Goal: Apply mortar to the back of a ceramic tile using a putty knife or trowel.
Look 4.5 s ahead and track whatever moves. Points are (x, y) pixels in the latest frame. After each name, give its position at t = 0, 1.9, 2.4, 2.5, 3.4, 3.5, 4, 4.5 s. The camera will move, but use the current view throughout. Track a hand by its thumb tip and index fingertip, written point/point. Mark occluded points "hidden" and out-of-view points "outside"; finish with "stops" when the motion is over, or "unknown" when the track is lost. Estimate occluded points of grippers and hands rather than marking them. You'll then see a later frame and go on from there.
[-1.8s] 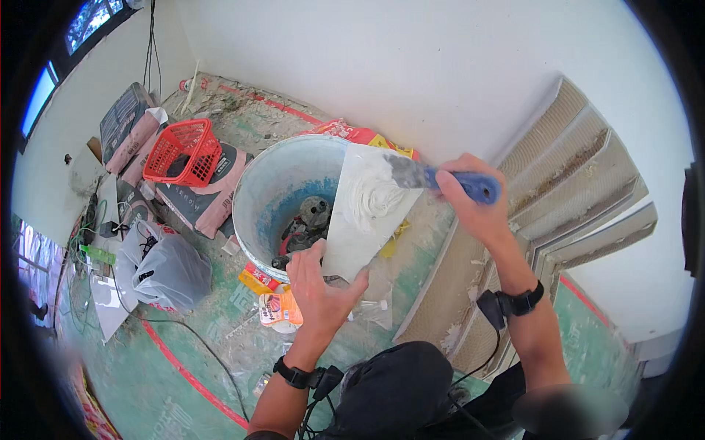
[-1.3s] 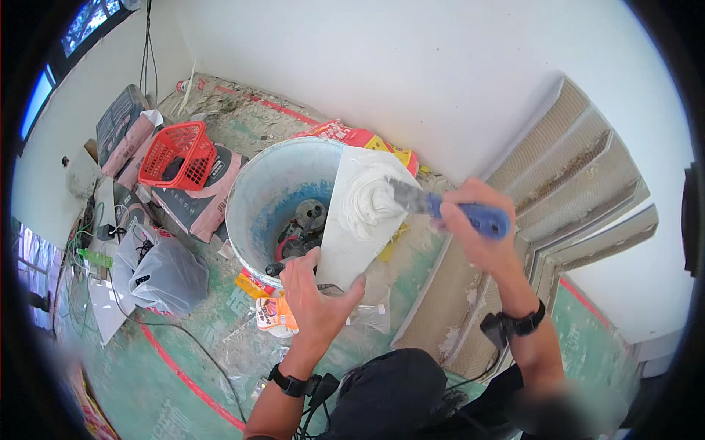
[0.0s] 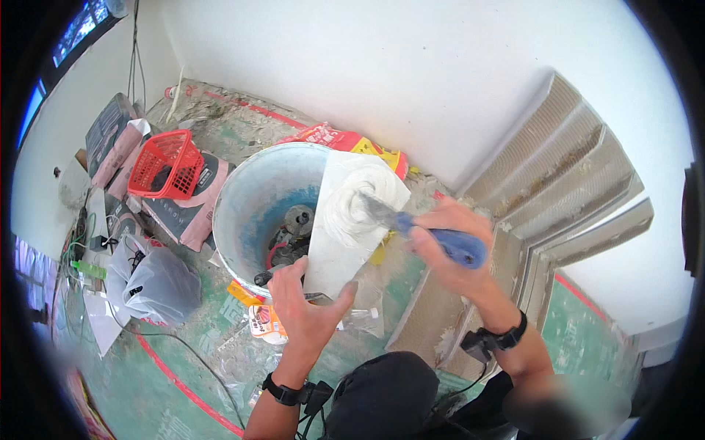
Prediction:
blue-handled putty knife: (416, 228) (409, 225) (435, 171) (441, 158) (373, 143) (385, 171) (420, 199) (411, 217)
left hand: (346, 288)/(309, 261) (340, 294)/(309, 266) (341, 291)/(309, 262) (342, 291)/(311, 262) (343, 295)/(310, 262) (340, 293)/(307, 263) (340, 291)/(308, 264) (331, 292)/(296, 266)
right hand: (420, 226)/(420, 227) (417, 257)/(398, 240) (438, 178)/(431, 164) (454, 139)/(448, 139) (380, 141)/(372, 136) (399, 186)/(386, 171) (419, 198)/(417, 195) (407, 216)/(408, 213)

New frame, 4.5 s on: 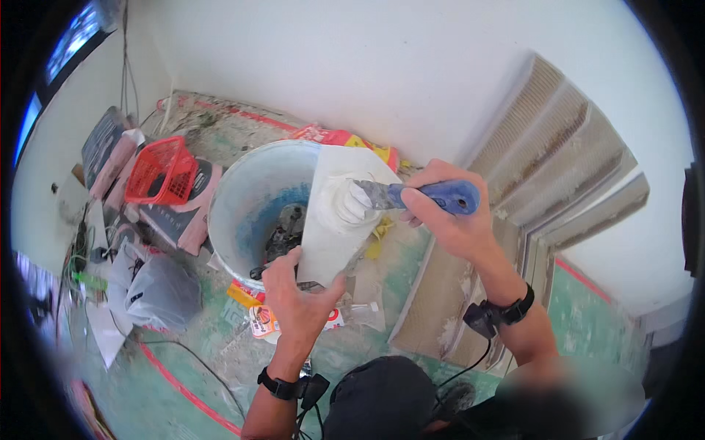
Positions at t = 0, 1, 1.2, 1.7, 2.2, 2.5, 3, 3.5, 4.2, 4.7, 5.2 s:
blue-handled putty knife: (412, 196) (425, 125) (431, 138) (437, 172) (413, 168) (410, 192) (409, 181) (395, 190) (351, 251) (362, 244) (360, 218)
left hand: (335, 278)/(301, 252) (336, 274)/(307, 245) (335, 273)/(304, 244) (337, 272)/(304, 244) (337, 272)/(306, 243) (337, 271)/(306, 242) (338, 271)/(307, 243) (341, 270)/(310, 242) (345, 271)/(309, 244) (342, 272)/(308, 246) (349, 267)/(310, 244)
right hand: (409, 195)/(409, 192) (436, 104)/(429, 109) (443, 115)/(436, 122) (454, 153)/(448, 157) (419, 163)/(416, 156) (410, 202)/(407, 188) (403, 180)/(402, 178) (393, 191)/(397, 188) (365, 276)/(363, 266) (386, 268)/(363, 253) (369, 236)/(359, 223)

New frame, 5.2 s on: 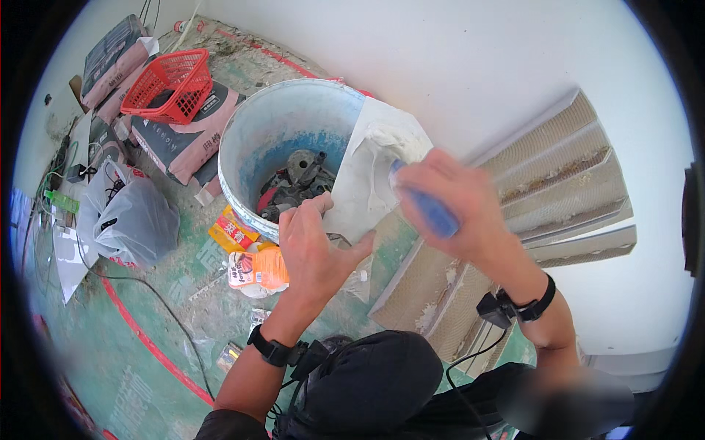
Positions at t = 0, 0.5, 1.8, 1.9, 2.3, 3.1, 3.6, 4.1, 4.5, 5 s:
blue-handled putty knife: (405, 181) (359, 197) (445, 198) (441, 219) (433, 243) (453, 175) (432, 143) (452, 131) (431, 137) (440, 161)
white ceramic tile piece: (370, 167) (384, 146) (378, 167) (376, 168) (376, 168) (378, 168) (373, 168) (380, 169) (370, 163) (366, 164)
left hand: (362, 233)/(329, 199) (360, 235)/(335, 207) (358, 235)/(328, 203) (357, 235)/(328, 203) (359, 236)/(328, 203) (354, 237)/(325, 206) (350, 239)/(319, 206) (351, 234)/(321, 204) (343, 234)/(314, 191) (344, 231)/(310, 194)
right hand: (409, 203)/(404, 187) (366, 230)/(353, 210) (455, 223)/(454, 206) (459, 255)/(449, 229) (461, 281)/(437, 257) (458, 173)/(457, 170) (441, 144)/(440, 143) (456, 124)/(447, 123) (456, 157)/(449, 143) (455, 178)/(451, 168)

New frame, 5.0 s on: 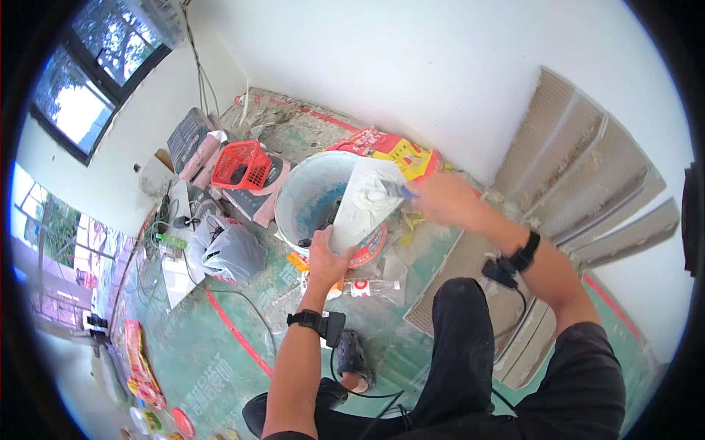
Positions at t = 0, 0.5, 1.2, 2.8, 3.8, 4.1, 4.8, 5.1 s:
blue-handled putty knife: (403, 192) (390, 195) (401, 201) (408, 169) (386, 206) (397, 182) (407, 183) (418, 190)
right hand: (416, 202)/(416, 195) (405, 206)/(398, 192) (414, 215)/(408, 197) (430, 178)/(417, 161) (404, 222)/(395, 203) (411, 202)/(403, 183) (419, 195)/(412, 175) (431, 202)/(422, 183)

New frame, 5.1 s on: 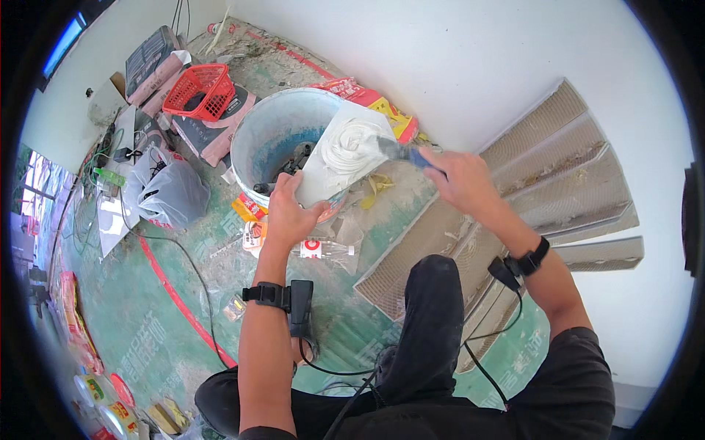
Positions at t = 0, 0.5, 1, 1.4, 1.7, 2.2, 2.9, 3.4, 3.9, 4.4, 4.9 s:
blue-handled putty knife: (410, 154) (384, 141) (370, 166) (390, 166) (362, 161) (404, 162) (392, 172) (399, 143) (380, 177) (363, 191) (374, 210)
right hand: (421, 170)/(415, 148) (394, 165)/(391, 143) (391, 182)/(387, 161) (402, 179)/(398, 156) (387, 176)/(384, 153) (413, 177)/(407, 152) (410, 186)/(404, 164) (411, 163)/(411, 147) (390, 204)/(396, 179) (365, 213)/(376, 186) (376, 232)/(386, 208)

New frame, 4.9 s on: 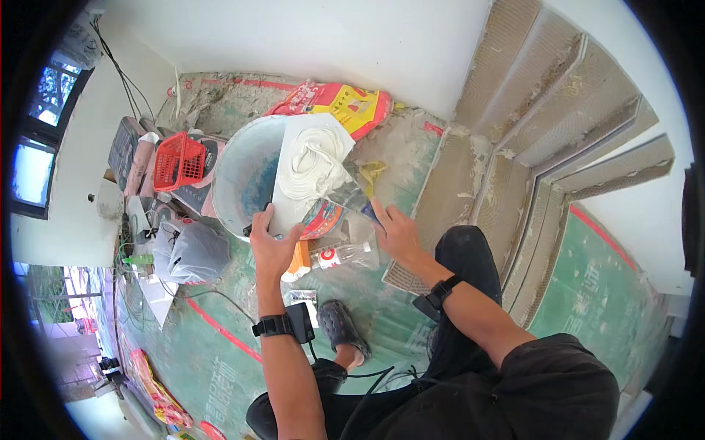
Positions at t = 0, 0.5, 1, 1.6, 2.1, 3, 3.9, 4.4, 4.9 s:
blue-handled putty knife: (362, 205) (357, 184) (354, 192) (363, 174) (354, 181) (359, 228) (371, 165) (340, 172) (357, 197)
right hand: (375, 224)/(373, 198) (370, 198)/(368, 205) (363, 199)/(364, 216) (368, 190)/(370, 170) (364, 203)/(367, 177) (366, 253)/(370, 228) (369, 186)/(370, 177) (351, 176)/(349, 192) (367, 204)/(368, 222)

